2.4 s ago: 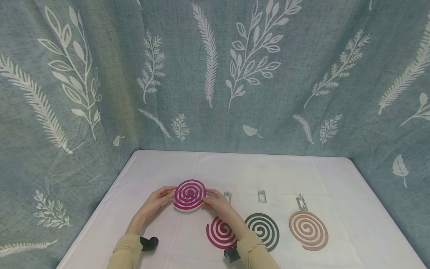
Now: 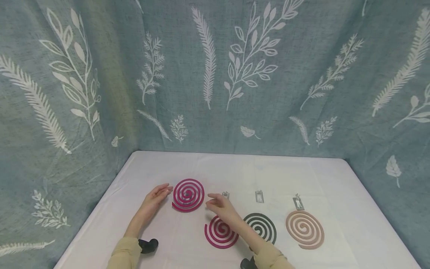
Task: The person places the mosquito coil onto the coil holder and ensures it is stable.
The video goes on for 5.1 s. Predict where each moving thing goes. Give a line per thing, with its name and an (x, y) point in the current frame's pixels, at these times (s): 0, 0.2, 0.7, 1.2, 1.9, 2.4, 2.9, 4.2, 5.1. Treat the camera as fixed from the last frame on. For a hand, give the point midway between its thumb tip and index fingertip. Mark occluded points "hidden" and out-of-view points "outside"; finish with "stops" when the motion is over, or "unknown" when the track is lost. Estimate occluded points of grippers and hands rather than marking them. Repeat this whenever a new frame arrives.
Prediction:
magenta mosquito coil: (222, 231) (222, 231) (222, 231) (222, 231) (222, 231) (222, 231) (222, 230) (222, 229) (223, 213)
left hand: (162, 185) (161, 185) (157, 180) (177, 184) (201, 216) (203, 223) (205, 224) (204, 224) (204, 207)
right hand: (199, 197) (202, 199) (218, 204) (227, 215) (226, 223) (226, 225) (225, 226) (224, 224) (227, 206)

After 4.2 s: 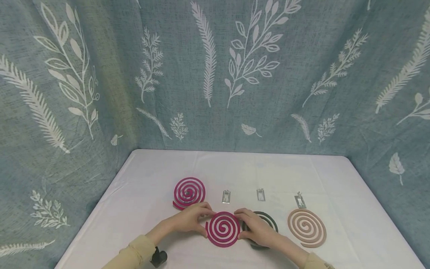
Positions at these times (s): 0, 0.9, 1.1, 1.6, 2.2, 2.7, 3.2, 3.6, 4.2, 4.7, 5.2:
magenta mosquito coil: (223, 229) (224, 212) (225, 206) (226, 190) (227, 181) (227, 176) (227, 175) (227, 175) (227, 176) (227, 182) (228, 186)
left hand: (205, 223) (204, 206) (204, 201) (204, 185) (202, 180) (203, 177) (204, 177) (205, 177) (206, 179) (208, 185) (208, 189)
right hand: (225, 223) (228, 205) (230, 199) (234, 187) (235, 179) (234, 176) (234, 176) (232, 177) (231, 178) (231, 183) (230, 187)

